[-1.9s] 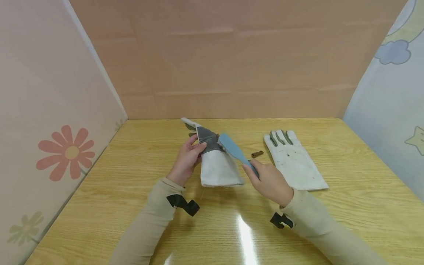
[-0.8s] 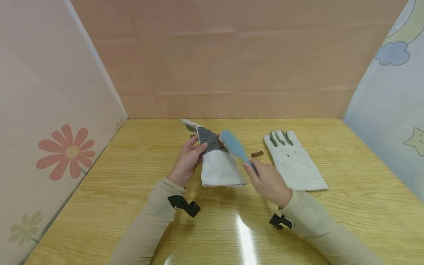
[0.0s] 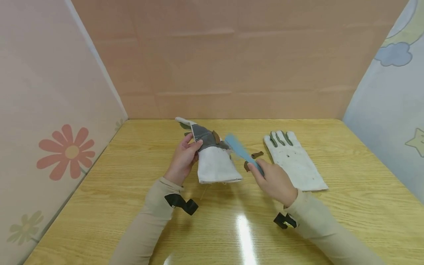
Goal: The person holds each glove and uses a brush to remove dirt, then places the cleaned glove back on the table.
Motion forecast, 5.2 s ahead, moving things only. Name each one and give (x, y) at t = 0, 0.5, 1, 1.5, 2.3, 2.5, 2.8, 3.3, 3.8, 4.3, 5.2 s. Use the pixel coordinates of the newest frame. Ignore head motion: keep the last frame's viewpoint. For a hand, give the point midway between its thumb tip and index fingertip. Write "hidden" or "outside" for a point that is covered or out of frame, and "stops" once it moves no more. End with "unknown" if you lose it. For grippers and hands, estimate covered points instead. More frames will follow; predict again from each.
light blue brush: (244, 153) (239, 156) (239, 151) (242, 153) (242, 148) (237, 150) (241, 155) (236, 150) (239, 147) (238, 153) (237, 158)
right hand: (255, 172) (252, 176) (253, 172) (254, 173) (252, 167) (250, 170) (253, 173) (247, 170) (249, 170) (250, 172) (250, 180)

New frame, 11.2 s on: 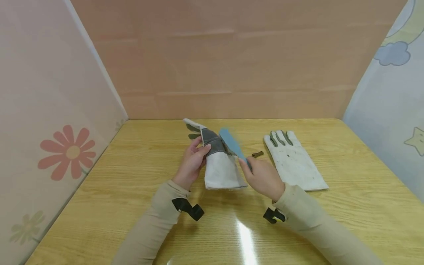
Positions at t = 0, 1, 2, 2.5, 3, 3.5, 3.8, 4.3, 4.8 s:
white and grey work glove: (218, 154) (218, 155) (217, 155) (212, 152) (212, 153) (213, 152) (210, 151) (212, 151) (218, 144)
light blue brush: (236, 149) (243, 149) (239, 149) (240, 156) (237, 155) (240, 152) (242, 161) (242, 154) (237, 160)
brown dirt clump: hidden (225, 145) (224, 146) (218, 142) (227, 150) (237, 160) (231, 162) (220, 166) (209, 170)
right hand: (249, 170) (252, 169) (252, 170) (253, 176) (251, 175) (252, 172) (256, 179) (255, 175) (250, 180)

